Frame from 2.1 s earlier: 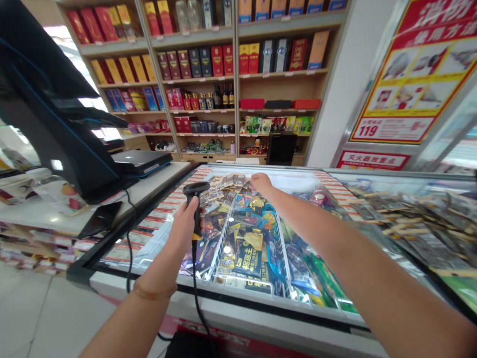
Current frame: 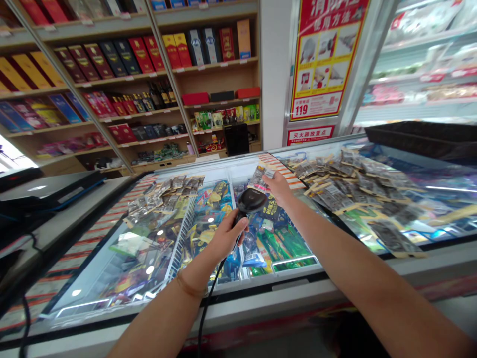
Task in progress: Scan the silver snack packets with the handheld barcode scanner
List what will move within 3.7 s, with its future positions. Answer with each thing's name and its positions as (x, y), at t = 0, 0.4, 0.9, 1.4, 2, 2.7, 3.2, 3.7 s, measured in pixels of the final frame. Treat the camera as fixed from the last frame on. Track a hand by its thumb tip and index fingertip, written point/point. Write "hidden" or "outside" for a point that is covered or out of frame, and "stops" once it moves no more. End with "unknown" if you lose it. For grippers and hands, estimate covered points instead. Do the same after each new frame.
black handheld barcode scanner: (247, 208) (245, 208) (148, 206) (92, 235) (203, 198) (227, 203) (233, 205) (236, 203)
silver snack packet: (261, 178) (262, 179) (224, 182) (165, 186) hidden hidden hidden hidden
silver snack packet: hidden hidden hidden hidden hidden (309, 177) (249, 180) (250, 178)
left hand: (250, 218)/(248, 221) (250, 217)/(245, 221) (153, 206)/(156, 216) (97, 232)/(107, 242) (207, 194)/(208, 205) (234, 206)/(231, 212) (238, 210)/(235, 218) (240, 212)/(238, 219)
right hand: (260, 175)/(264, 174) (263, 174)/(266, 174) (222, 184)/(224, 179) (165, 179)/(169, 174) (275, 198)/(270, 192) (297, 192)/(307, 174) (248, 174)/(249, 177) (248, 175)/(248, 176)

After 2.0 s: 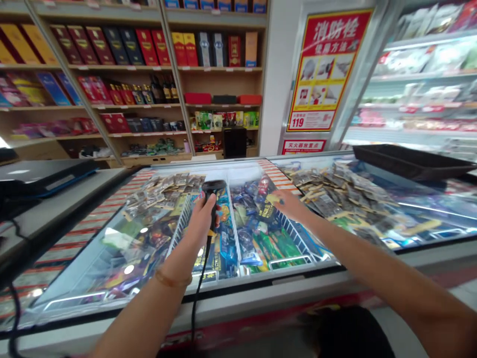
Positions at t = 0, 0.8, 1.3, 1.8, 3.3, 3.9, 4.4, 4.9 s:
black handheld barcode scanner: (212, 196) (233, 203) (240, 204) (243, 203) (157, 200) (224, 197) (227, 199) (239, 202)
silver snack packet: hidden (307, 185) (251, 183) (252, 181) hidden hidden hidden hidden
silver snack packet: hidden hidden hidden hidden hidden (315, 198) (260, 181) (252, 182)
left hand: (219, 192)/(215, 203) (242, 206)/(236, 211) (245, 209)/(240, 217) (248, 211)/(243, 218) (162, 194)/(165, 205) (232, 194)/(228, 204) (233, 200)/(230, 209) (243, 207)/(238, 214)
right hand: (274, 202)/(270, 195) (295, 198)/(305, 182) (251, 177)/(251, 180) (251, 178)/(250, 179) (226, 192)/(222, 188) (312, 207)/(324, 201) (260, 179)/(261, 179) (252, 179)/(252, 179)

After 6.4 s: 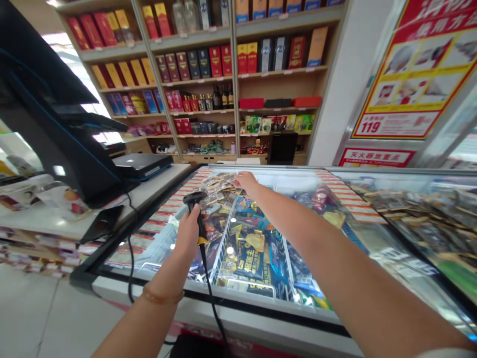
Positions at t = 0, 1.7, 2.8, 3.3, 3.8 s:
black handheld barcode scanner: (195, 208) (301, 215) (268, 198) (183, 192) (215, 188)
silver snack packet: hidden (304, 192) (301, 193) (233, 173) hidden
left hand: (201, 203)/(201, 212) (311, 222)/(298, 228) (277, 198)/(270, 207) (195, 190)/(193, 196) (220, 187)/(221, 194)
right hand: (232, 177)/(234, 174) (304, 191)/(301, 190) (301, 193)/(301, 192) (233, 174)/(235, 173) (269, 194)/(267, 187)

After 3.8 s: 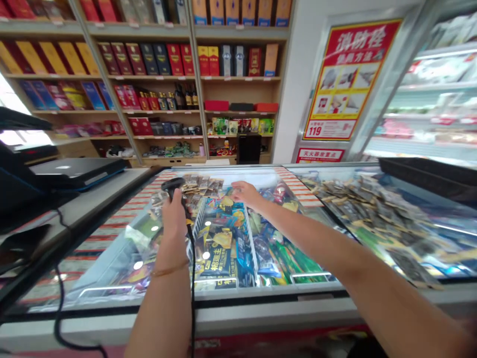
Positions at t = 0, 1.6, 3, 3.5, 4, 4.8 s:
black handheld barcode scanner: (173, 191) (247, 202) (233, 198) (133, 214) (148, 207) (240, 201)
silver snack packet: hidden (267, 188) hidden (176, 175) (187, 183) hidden
left hand: (179, 190)/(181, 196) (253, 206)/(248, 214) (240, 197)/(234, 208) (139, 208)/(145, 221) (155, 202)/(159, 214) (247, 203)/(242, 212)
right hand: (232, 192)/(229, 186) (260, 183)/(260, 182) unknown

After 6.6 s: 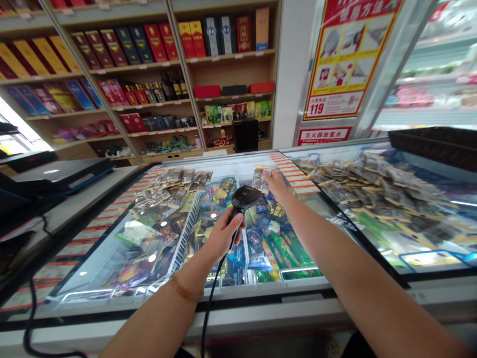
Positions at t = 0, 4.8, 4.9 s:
black handheld barcode scanner: (241, 205) (240, 204) (225, 199)
left hand: (244, 214)/(242, 220) (241, 212)/(240, 219) (230, 204)/(228, 212)

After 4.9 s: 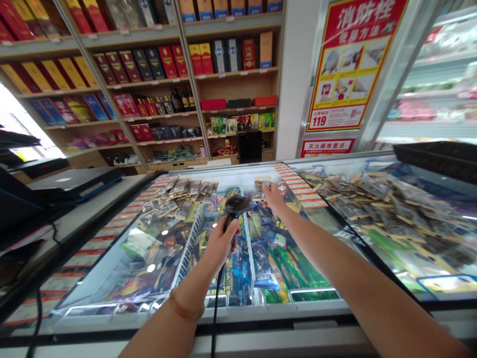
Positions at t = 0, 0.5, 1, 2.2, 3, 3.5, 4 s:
black handheld barcode scanner: (234, 213) (129, 204) (134, 205) (234, 210) (236, 212) (249, 219) (244, 216)
silver snack packet: (262, 189) (207, 183) (193, 189) hidden hidden hidden hidden
left hand: (239, 219)/(236, 226) (141, 202)/(144, 211) (146, 204)/(149, 211) (239, 220)/(235, 226) (240, 222)/(238, 227) (250, 230)/(247, 235) (244, 224)/(242, 229)
right hand: (261, 185)/(263, 188) (207, 181)/(207, 180) (195, 189)/(192, 185) (346, 180)/(364, 172) (262, 189)/(261, 188) (265, 187)/(263, 188) (267, 186)/(266, 187)

